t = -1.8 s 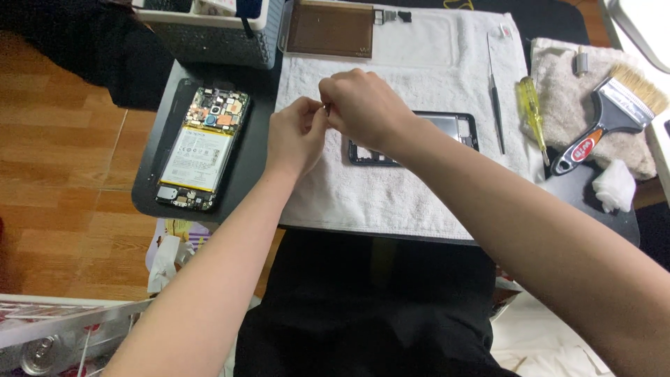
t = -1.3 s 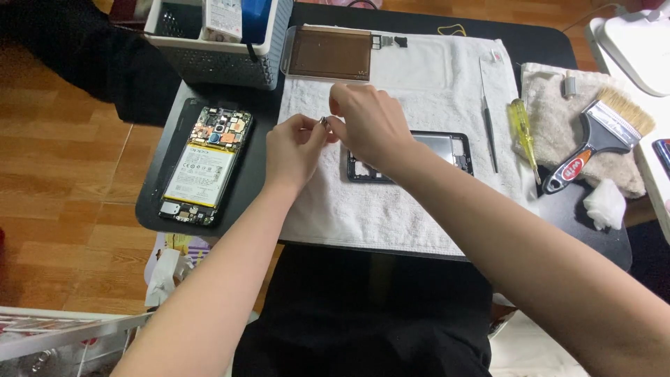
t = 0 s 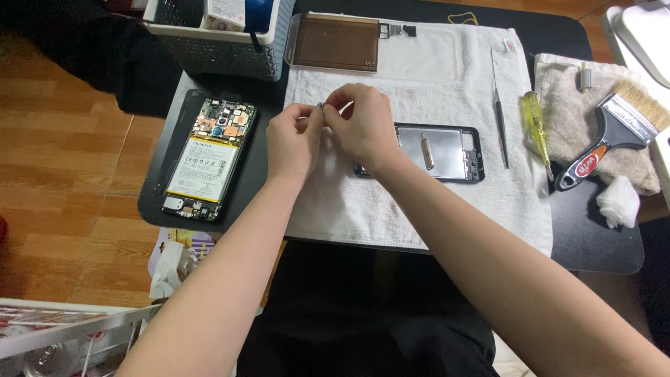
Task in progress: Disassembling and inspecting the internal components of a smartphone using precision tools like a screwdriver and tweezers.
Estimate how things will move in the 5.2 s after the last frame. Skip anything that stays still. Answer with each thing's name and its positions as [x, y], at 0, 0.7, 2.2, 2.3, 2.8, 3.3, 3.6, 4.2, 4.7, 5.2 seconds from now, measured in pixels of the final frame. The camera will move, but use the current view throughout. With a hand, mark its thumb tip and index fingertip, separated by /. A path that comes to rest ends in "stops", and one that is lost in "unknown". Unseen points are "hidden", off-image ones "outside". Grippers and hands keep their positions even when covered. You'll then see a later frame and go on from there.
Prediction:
small metal bracket: [320, 106] [322, 105] hidden hidden [312, 112] [343, 90] [378, 102] [371, 136] stops
left hand: [321, 112]/[326, 115] [320, 107]/[326, 112] [321, 105]/[323, 118] [323, 107]/[325, 119] [327, 113]/[324, 119] [330, 120]/[334, 107] [336, 127]/[342, 118] [359, 148]/[355, 122] [361, 146]/[356, 122] [361, 145]/[359, 131]
right hand: [329, 111]/[327, 108] [327, 115]/[326, 110] [319, 102]/[322, 115] [321, 101]/[324, 115] [320, 108]/[330, 118] [351, 92]/[345, 99] [387, 102]/[384, 106] [377, 130]/[376, 132] [375, 133]/[372, 132] [377, 133]/[373, 136]

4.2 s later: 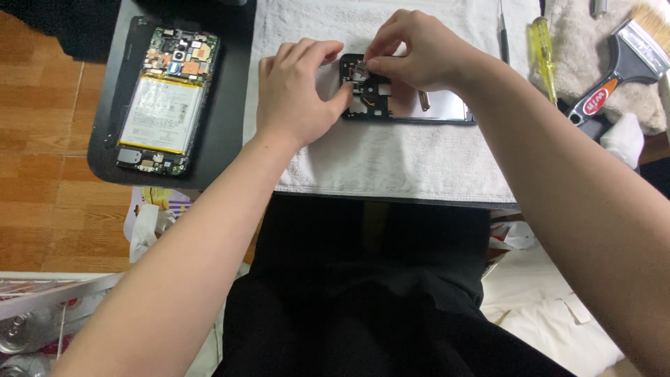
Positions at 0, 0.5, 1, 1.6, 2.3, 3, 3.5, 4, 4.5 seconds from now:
left hand: [348, 85]/[343, 53] [350, 82]/[343, 52] [351, 81]/[347, 65] stops
right hand: [369, 64]/[367, 67] [366, 67]/[363, 68] [369, 67]/[363, 72] [361, 73]/[363, 71] [360, 76]/[367, 71] [362, 70]/[371, 70] stops

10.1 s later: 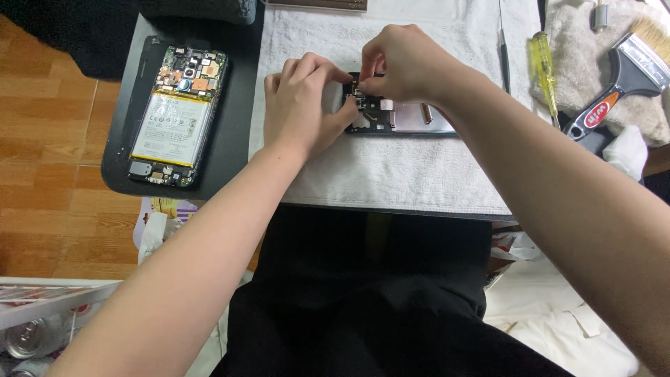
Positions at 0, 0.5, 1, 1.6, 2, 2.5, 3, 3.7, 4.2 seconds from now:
left hand: [353, 99]/[347, 85] [351, 104]/[355, 97] [353, 103]/[348, 105] [358, 107]/[353, 99] [353, 101]/[348, 103] [359, 100]/[348, 103] [354, 99]/[350, 100] [336, 96]/[353, 98] [332, 95]/[352, 99]
right hand: [364, 84]/[366, 87] [362, 88]/[371, 84] [368, 91]/[373, 89] [368, 90]/[367, 81] [373, 93]/[372, 86] [373, 94]/[374, 90] [391, 98]/[372, 94] [473, 101]/[455, 85] [464, 90]/[447, 85]

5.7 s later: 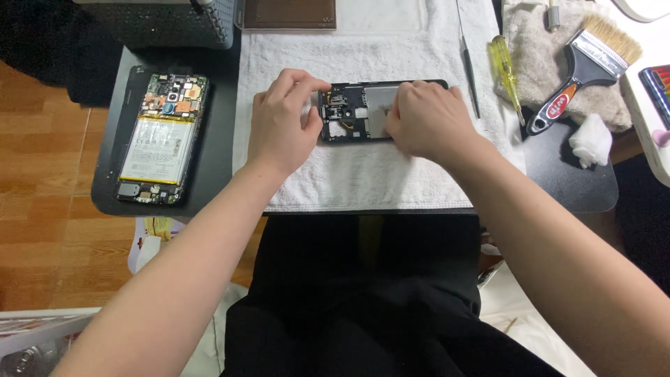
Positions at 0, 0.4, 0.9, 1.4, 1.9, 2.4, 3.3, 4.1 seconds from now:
small silver precision screwdriver: hidden [394, 59] [388, 51] [382, 50] [384, 51] [383, 53] [385, 48] [380, 62]
left hand: [311, 111]/[328, 92] [315, 111]/[325, 91] [307, 36]/[312, 34] [315, 22]/[316, 28] [316, 24]/[316, 34] [314, 27]/[317, 30] [316, 19]/[315, 19] [318, 83]/[319, 81]
right hand: [398, 110]/[406, 122] [390, 55]/[390, 56] [382, 54]/[380, 50] [377, 51]/[379, 47] [375, 53]/[378, 50] [375, 54]/[380, 50] [380, 51]/[381, 47] [376, 49]/[366, 66]

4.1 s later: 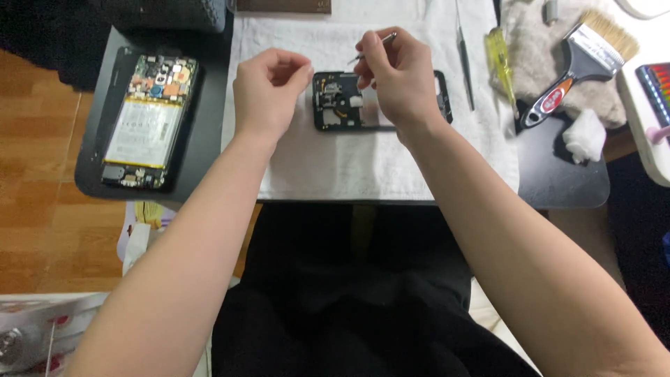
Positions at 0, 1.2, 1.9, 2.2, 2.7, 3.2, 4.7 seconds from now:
small silver precision screwdriver: [374, 48] [393, 53] [392, 56] [384, 53] [388, 45] [385, 51] [352, 58]
left hand: [310, 69]/[311, 67] outside outside [249, 19]/[245, 10] [259, 14]/[249, 0] [264, 14]/[257, 1] [229, 15]/[254, 14]
right hand: [369, 34]/[359, 52] [390, 41]/[384, 54] [388, 44]/[383, 57] [381, 42]/[375, 54] [386, 31]/[378, 47] [383, 39]/[377, 53] [341, 49]/[338, 62]

